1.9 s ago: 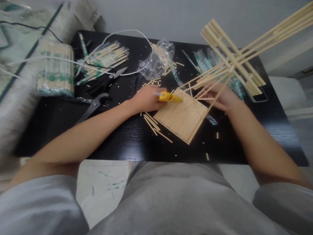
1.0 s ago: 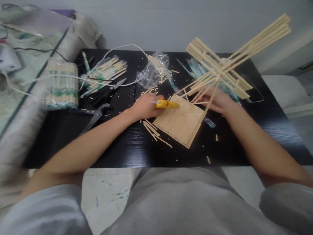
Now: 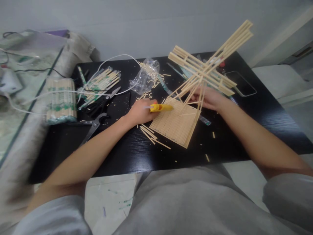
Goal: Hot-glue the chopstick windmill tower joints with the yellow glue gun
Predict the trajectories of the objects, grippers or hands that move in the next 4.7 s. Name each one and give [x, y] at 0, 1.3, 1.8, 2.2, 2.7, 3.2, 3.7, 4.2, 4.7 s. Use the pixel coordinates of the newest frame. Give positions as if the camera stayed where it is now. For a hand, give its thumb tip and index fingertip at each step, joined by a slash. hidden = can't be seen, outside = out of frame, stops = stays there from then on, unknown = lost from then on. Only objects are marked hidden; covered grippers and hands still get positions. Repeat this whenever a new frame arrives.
yellow hot glue gun: [159, 108] [159, 107] [159, 107] [159, 108] [158, 108] [160, 107] [168, 104] [161, 109] [156, 109]
left hand: [156, 111]/[153, 111] [157, 110]/[154, 110] [157, 111]/[155, 110] [156, 111]/[153, 111] [156, 111]/[152, 111] [157, 111]/[154, 110] [162, 110]/[162, 108] [156, 112]/[154, 111] [154, 111]/[151, 112]

